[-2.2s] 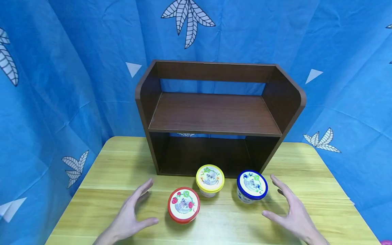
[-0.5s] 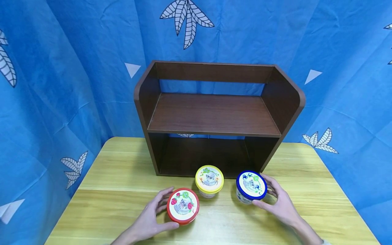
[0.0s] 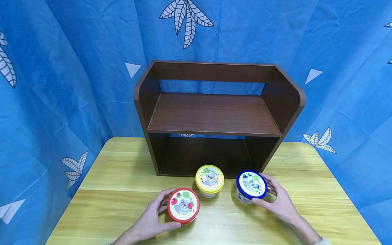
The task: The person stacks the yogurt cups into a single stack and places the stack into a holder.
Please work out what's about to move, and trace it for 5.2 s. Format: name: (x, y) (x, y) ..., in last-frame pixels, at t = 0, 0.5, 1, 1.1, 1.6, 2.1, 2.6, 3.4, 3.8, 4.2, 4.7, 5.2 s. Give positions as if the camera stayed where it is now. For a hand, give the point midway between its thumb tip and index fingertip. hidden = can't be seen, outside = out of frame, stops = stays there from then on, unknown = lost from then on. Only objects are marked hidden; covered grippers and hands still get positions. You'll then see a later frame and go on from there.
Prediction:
yogurt cup with blue lid: (251, 188) (251, 187) (252, 189) (253, 190) (253, 190) (252, 186) (249, 183) (235, 183) (227, 184) (220, 185) (211, 188) (204, 191)
right hand: (257, 185) (257, 185) (258, 187) (258, 187) (259, 188) (258, 184) (255, 181) (242, 182) (234, 182) (228, 183) (219, 186) (211, 187)

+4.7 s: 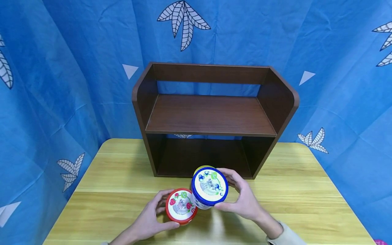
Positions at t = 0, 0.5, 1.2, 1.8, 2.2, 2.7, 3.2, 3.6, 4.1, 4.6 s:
yogurt cup with red lid: (181, 208) (180, 208) (179, 212) (180, 215) (180, 216) (181, 217) stops
yogurt cup with blue lid: (209, 188) (202, 190) (193, 193) (190, 194) (189, 194) (187, 194) stops
right hand: (217, 185) (209, 187) (200, 190) (197, 189) (196, 189) (194, 189) (192, 190) (191, 189) (193, 188) (209, 177)

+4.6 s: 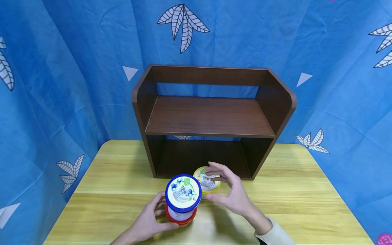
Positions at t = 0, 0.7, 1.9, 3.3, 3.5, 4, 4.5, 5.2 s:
yogurt cup with yellow lid: (207, 182) (207, 182) (207, 182) (207, 184) (210, 185) (213, 184) (220, 185) (227, 177)
right hand: (208, 178) (221, 172) (215, 177) (210, 180) (212, 180) (216, 181) (223, 180) (232, 172)

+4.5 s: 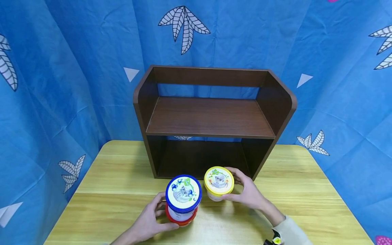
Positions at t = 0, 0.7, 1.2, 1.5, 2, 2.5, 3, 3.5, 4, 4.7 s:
yogurt cup with yellow lid: (219, 183) (226, 174) (225, 172) (225, 170) (224, 167) (222, 165) (214, 168) (206, 171) (199, 175) (192, 179)
right hand: (223, 181) (232, 173) (231, 170) (232, 168) (231, 166) (230, 164) (221, 166) (213, 167) (206, 170) (200, 174)

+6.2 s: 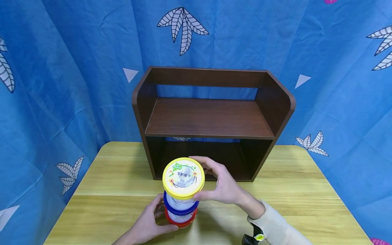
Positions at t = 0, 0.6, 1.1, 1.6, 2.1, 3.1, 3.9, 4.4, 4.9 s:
right hand: (192, 174) (200, 171) (221, 163) (243, 152) (271, 138) (295, 109) (290, 103) stops

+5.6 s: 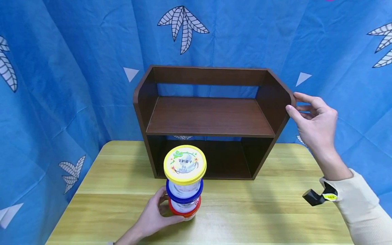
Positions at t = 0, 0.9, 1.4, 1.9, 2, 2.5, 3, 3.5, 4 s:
yogurt cup with red lid: (185, 212) (188, 200) (192, 187) (192, 173) (191, 170) (193, 158) (195, 145) (199, 131) (201, 121)
yogurt cup with blue lid: (184, 199) (188, 184) (191, 170) (190, 154) (190, 151) (191, 135) (192, 119) (198, 103) (201, 92)
yogurt cup with yellow lid: (185, 170) (188, 150) (191, 132) (190, 113) (190, 108) (191, 91) (192, 71) (199, 55) (203, 49)
left hand: (182, 200) (185, 186) (188, 174) (186, 163) (186, 161) (187, 147) (188, 133) (192, 119) (196, 110)

